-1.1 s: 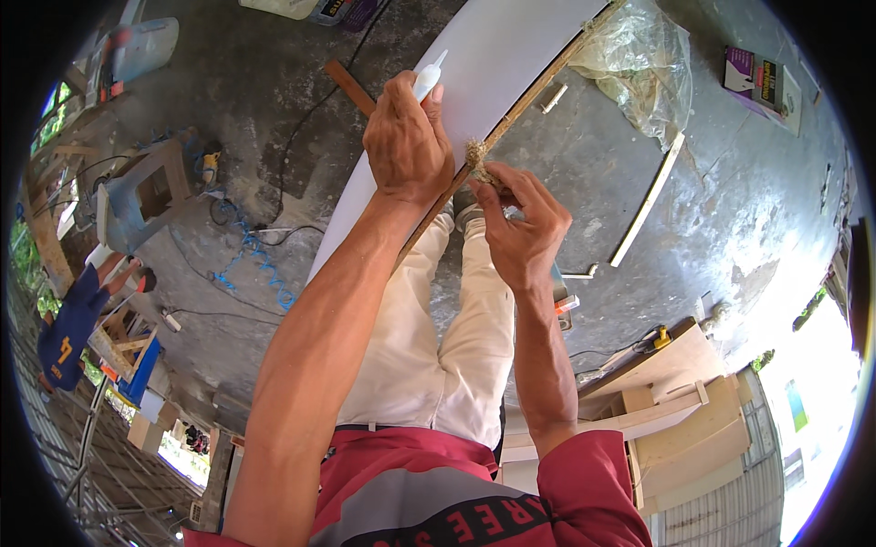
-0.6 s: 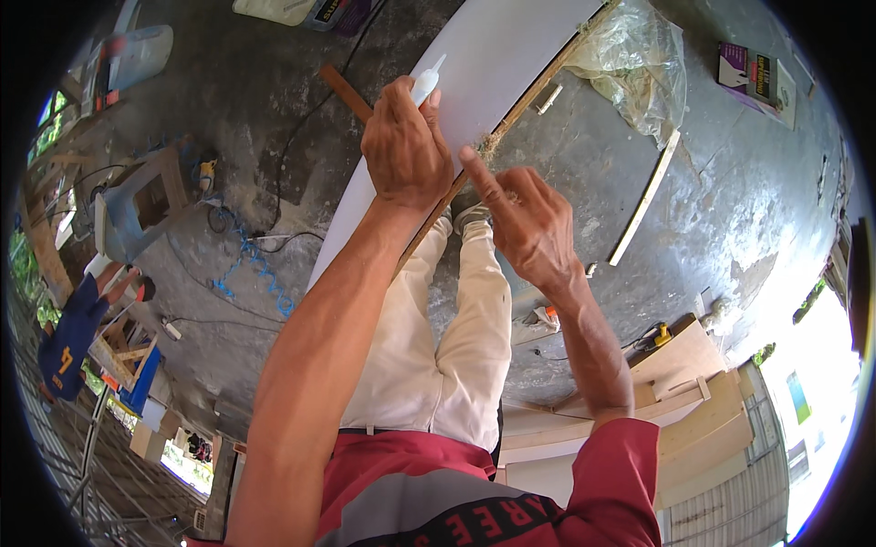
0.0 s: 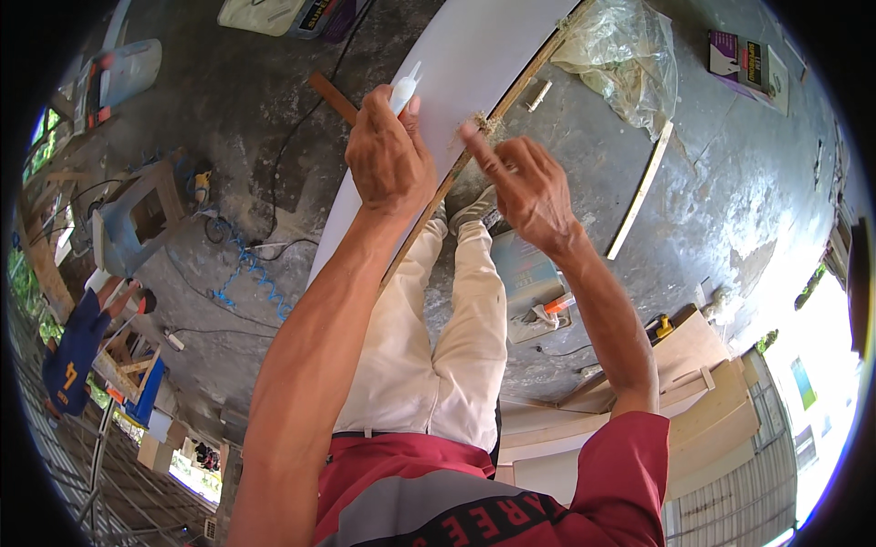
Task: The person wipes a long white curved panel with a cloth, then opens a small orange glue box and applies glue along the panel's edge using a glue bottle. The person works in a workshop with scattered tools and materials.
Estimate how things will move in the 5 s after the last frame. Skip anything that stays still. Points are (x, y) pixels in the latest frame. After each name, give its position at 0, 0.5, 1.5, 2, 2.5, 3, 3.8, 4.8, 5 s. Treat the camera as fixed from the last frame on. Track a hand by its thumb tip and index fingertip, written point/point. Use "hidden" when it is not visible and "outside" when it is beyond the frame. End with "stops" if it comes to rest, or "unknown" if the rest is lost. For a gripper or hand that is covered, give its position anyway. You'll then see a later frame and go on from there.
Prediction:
small white glue bottle with orange label: (402, 92) (400, 90) (401, 89) (400, 90) (393, 91) (393, 93) (411, 93) (538, 201) (537, 193)
clump of tan sawdust: (483, 127) (478, 125) (464, 147) (466, 140) hidden hidden hidden hidden hidden
left hand: (417, 101)/(393, 91) (415, 101)/(393, 91) (415, 100)/(389, 90) (414, 101)/(392, 93) (410, 99)/(385, 92) (411, 98)/(387, 93) (427, 109)/(402, 90) (472, 118)/(397, 63) (470, 116)/(399, 65)
right hand: (492, 174)/(459, 134) (500, 146)/(491, 87) (468, 195)/(463, 140) (513, 187)/(507, 143) (473, 175)/(488, 106) (501, 152)/(524, 89) (417, 116)/(423, 84) (528, 211)/(537, 190) (531, 201)/(535, 184)

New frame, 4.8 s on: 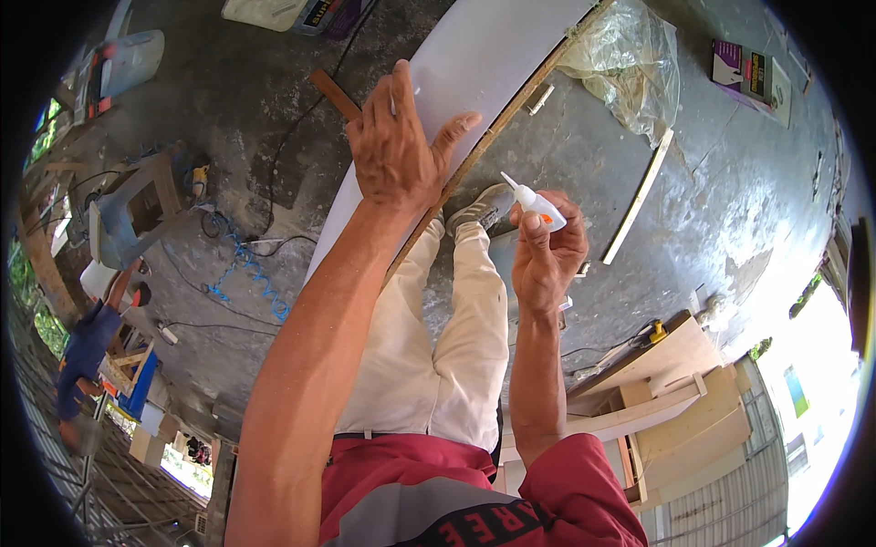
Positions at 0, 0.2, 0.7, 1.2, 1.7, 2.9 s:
small white glue bottle with orange label: (539, 208) (538, 200) (541, 168) (541, 144) (519, 134) (521, 133)
right hand: (529, 217)/(539, 197) (533, 208)/(537, 191) (544, 171)/(534, 155) (548, 148)/(532, 135) (515, 136)/(511, 122) (511, 136)/(513, 121)

